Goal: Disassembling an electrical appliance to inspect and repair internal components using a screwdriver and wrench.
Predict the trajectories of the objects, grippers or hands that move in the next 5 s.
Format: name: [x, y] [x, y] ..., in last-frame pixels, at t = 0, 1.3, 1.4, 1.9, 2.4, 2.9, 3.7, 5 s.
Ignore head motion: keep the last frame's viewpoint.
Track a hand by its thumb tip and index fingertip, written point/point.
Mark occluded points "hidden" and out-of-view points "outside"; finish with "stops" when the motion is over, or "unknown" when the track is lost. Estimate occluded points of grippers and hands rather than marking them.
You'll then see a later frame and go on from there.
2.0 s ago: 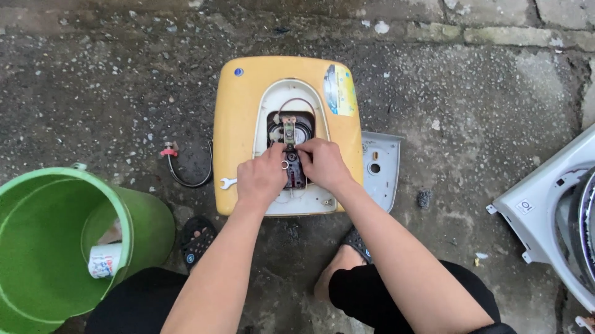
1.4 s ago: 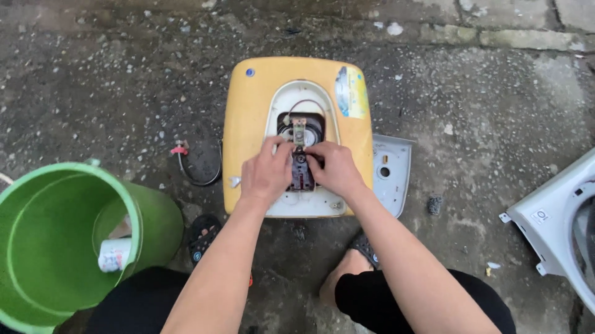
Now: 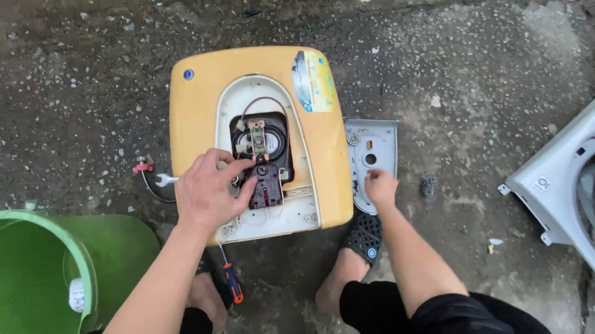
right hand: [367, 176]/[367, 173] [360, 184]/[363, 183] [359, 180]/[362, 181] [346, 165]/[348, 160] [353, 161]/[357, 161] [382, 130]/[385, 121] [369, 179]/[371, 172] [387, 160]/[391, 153]

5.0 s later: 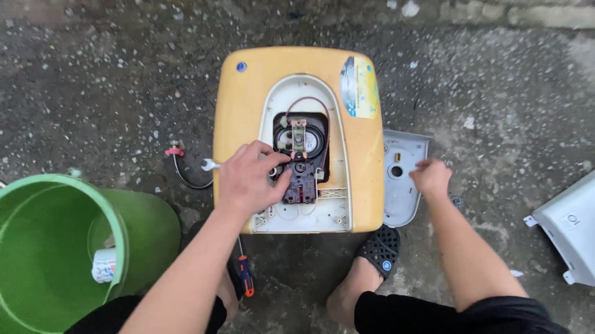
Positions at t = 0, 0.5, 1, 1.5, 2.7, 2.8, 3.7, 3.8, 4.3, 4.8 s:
silver combination wrench: [240, 168] [245, 164] [247, 129] [414, 194] [445, 184] [444, 181] hidden hidden hidden hidden
orange and blue screwdriver: [244, 264] [244, 264] [244, 264] [244, 264] [216, 246] [194, 233] [175, 189] [167, 192] [124, 177] [144, 165]
small metal screw: hidden hidden hidden [419, 142] [436, 123] [430, 120] [367, 138] [352, 144] [341, 141] [343, 134]
left hand: [289, 169]/[286, 161] [285, 158]/[285, 135] [273, 123]/[267, 138] [427, 244]/[419, 231] [239, 238]/[231, 236] [214, 221]/[208, 220] [205, 121]/[147, 63] [198, 120]/[136, 56] [161, 108]/[102, 50] [169, 97]/[111, 39]
right hand: [413, 175]/[417, 168] [387, 174]/[389, 144] [419, 171]/[424, 141] [425, 153]/[425, 136] [442, 124]/[450, 117] [441, 124]/[446, 114] [373, 143]/[372, 123] [355, 147]/[356, 128] [350, 146]/[348, 124] [355, 138]/[353, 119]

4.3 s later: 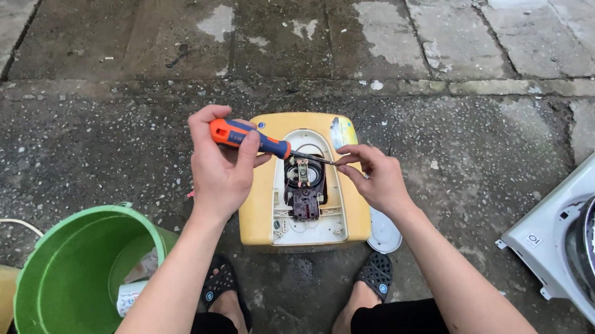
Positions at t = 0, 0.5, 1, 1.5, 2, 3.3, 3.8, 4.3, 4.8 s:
orange and blue screwdriver: [270, 146] [274, 141] [274, 144] [312, 144] [311, 138] [312, 138] [310, 136] [312, 140] [311, 142]
left hand: [253, 135]/[224, 111] [258, 129]/[230, 106] [264, 134]/[241, 108] [323, 152]/[327, 122] [325, 154]/[334, 132] [324, 154]/[330, 137] [323, 155]/[329, 136] [322, 154]/[326, 135] [320, 154]/[324, 135]
right hand: [342, 168]/[340, 153] [345, 163]/[342, 150] [333, 173]/[328, 160] [323, 176]/[321, 169] [314, 186]/[312, 173] [314, 196]/[309, 182] [315, 196]/[310, 183] [315, 197]/[311, 187] [315, 189]/[314, 182]

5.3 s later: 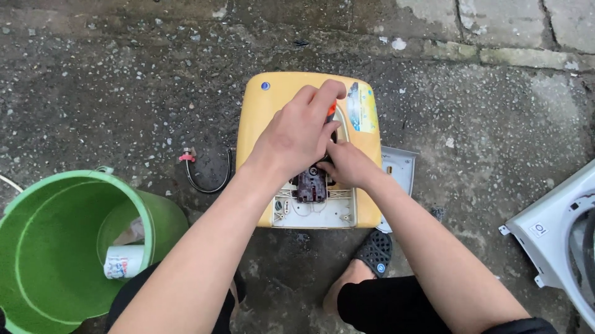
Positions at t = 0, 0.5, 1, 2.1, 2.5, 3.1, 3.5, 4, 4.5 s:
orange and blue screwdriver: [331, 116] [323, 115] [326, 116] [305, 110] [305, 107] [306, 106] [308, 106] [306, 100] [304, 91]
left hand: [331, 124]/[341, 94] [326, 122]/[333, 92] [330, 123]/[334, 95] [317, 108]/[313, 83] [314, 110]/[311, 84] [313, 111]/[312, 86] [313, 109]/[314, 85] [311, 105]/[311, 79] [311, 80]/[288, 52]
right hand: [321, 166]/[324, 155] [327, 153]/[323, 145] [334, 151]/[328, 146] [315, 156]/[311, 151] [314, 151]/[316, 150] [311, 154]/[319, 150] [309, 154]/[317, 147] [323, 130]/[324, 138] [344, 108]/[353, 117]

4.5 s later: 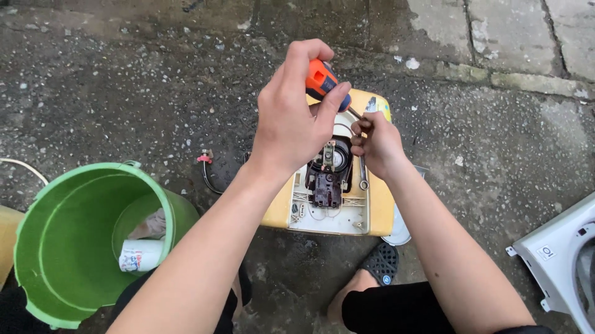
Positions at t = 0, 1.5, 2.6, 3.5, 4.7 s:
silver combination wrench: [362, 160] [377, 157] [386, 158] [382, 162] [377, 163]
orange and blue screwdriver: [337, 95] [347, 93] [337, 89] [368, 102] [367, 104]
small metal screw: hidden [385, 113] [387, 117] [403, 111] [401, 110]
left hand: [343, 85]/[327, 59] [348, 72]/[316, 52] [335, 65]/[300, 46] [362, 92]/[328, 69] [364, 98]/[332, 72]
right hand: [363, 117]/[370, 125] [393, 114]/[398, 128] [394, 111]/[386, 123] [409, 112]/[400, 108] [406, 112]/[394, 105]

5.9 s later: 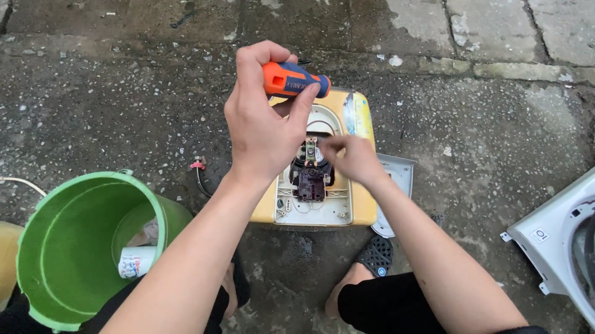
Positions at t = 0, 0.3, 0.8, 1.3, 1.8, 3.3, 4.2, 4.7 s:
silver combination wrench: hidden hidden [354, 149] [364, 164] [375, 178] [353, 157] [355, 154] [358, 151]
orange and blue screwdriver: [304, 84] [299, 86] [295, 108] [374, 112] [381, 122] [259, 114] [262, 143] [251, 136]
left hand: [315, 88]/[283, 57] [310, 89]/[281, 61] [304, 108]/[290, 80] [383, 102]/[382, 104] [374, 135]/[396, 115] [248, 93]/[225, 80] [257, 149]/[251, 131] [236, 141]/[242, 129]
right hand: [322, 150]/[318, 148] [350, 158]/[339, 156] [320, 157]/[319, 153] [346, 159]/[345, 155] [339, 160]/[340, 156] [318, 157]/[319, 151] [316, 154]/[316, 148] [322, 154]/[320, 149]

